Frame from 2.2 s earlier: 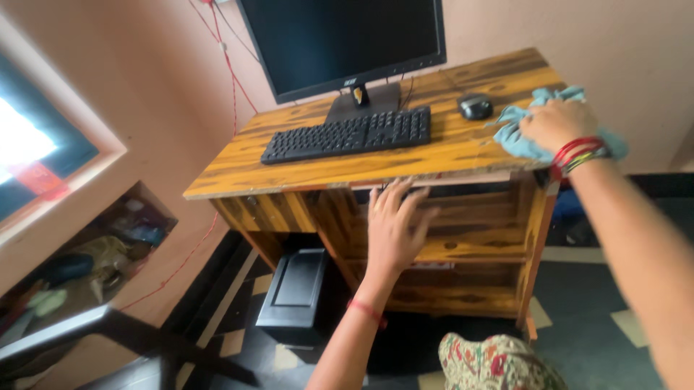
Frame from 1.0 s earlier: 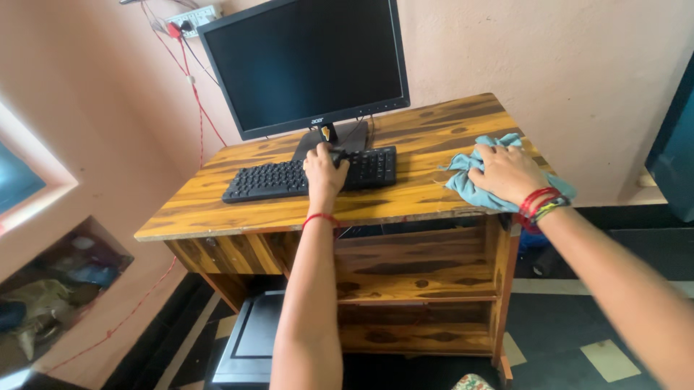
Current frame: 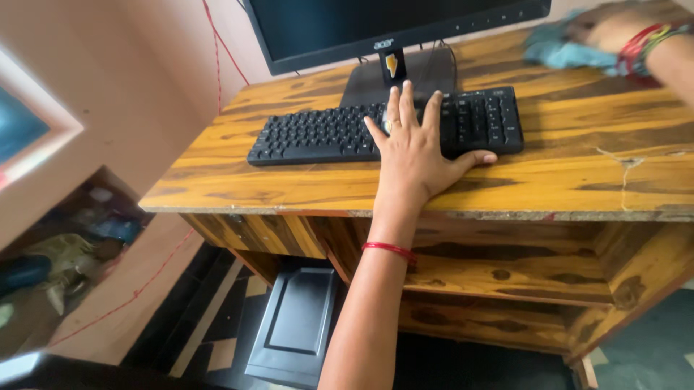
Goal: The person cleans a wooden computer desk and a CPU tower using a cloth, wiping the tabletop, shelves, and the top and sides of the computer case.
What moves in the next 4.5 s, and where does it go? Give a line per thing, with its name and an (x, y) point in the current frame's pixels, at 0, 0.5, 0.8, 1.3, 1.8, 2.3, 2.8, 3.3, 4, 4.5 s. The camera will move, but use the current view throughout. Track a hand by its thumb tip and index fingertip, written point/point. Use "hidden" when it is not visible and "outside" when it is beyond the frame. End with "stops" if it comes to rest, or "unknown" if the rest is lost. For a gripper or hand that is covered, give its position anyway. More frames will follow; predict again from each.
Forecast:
light blue cloth: (569, 46) (632, 91) (564, 170) (592, 162) (662, 184) (460, 197) (226, 191) (235, 197) (682, 198) (276, 209)
left hand: (495, 161)/(430, 93) (491, 156)/(426, 95) (483, 156)/(425, 92) (478, 140)/(406, 79) (387, 174)/(351, 151) (316, 335)/(263, 320) (308, 323)/(261, 313) (306, 325)/(262, 311) (321, 330)/(280, 315) (331, 317)/(292, 304)
right hand: (563, 35)/(568, 32) (603, 103)/(636, 76) (553, 176)/(546, 142) (565, 158)/(583, 146) (617, 224)/(647, 188) (432, 216)/(433, 179) (212, 197)/(203, 183) (246, 219)/(227, 185) (576, 215)/(600, 187) (279, 231)/(271, 197)

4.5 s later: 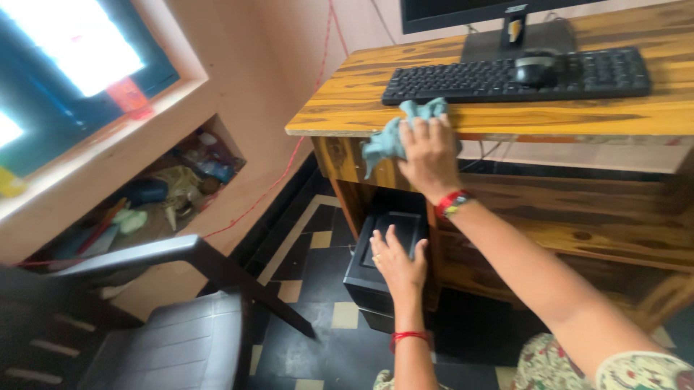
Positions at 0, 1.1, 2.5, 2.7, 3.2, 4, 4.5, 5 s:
light blue cloth: (403, 134) (368, 194) (382, 253) (393, 223) (410, 251) (398, 259) (393, 212) (407, 201)
left hand: (424, 241)/(389, 227) (415, 285)/(379, 280) (394, 298)/(376, 290) (395, 298)/(377, 290) (392, 300)/(374, 291) (358, 286)/(352, 276) (382, 290)/(369, 270) (379, 300)/(366, 272)
right hand: (399, 156)/(405, 121) (374, 199)/(358, 188) (379, 256)/(370, 251) (388, 225)/(383, 223) (413, 251)/(413, 249) (409, 228)/(415, 222) (378, 208)/(380, 200) (399, 177)/(401, 166)

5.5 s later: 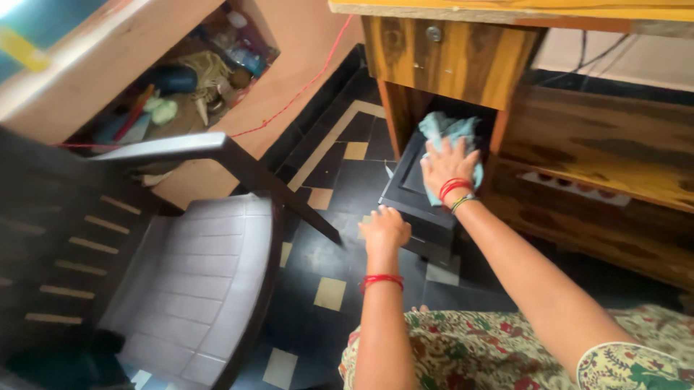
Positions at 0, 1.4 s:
light blue cloth: (447, 146) (393, 209)
left hand: (407, 224)/(391, 206) (367, 269)/(353, 257)
right hand: (426, 161)/(432, 142) (391, 231)/(376, 215)

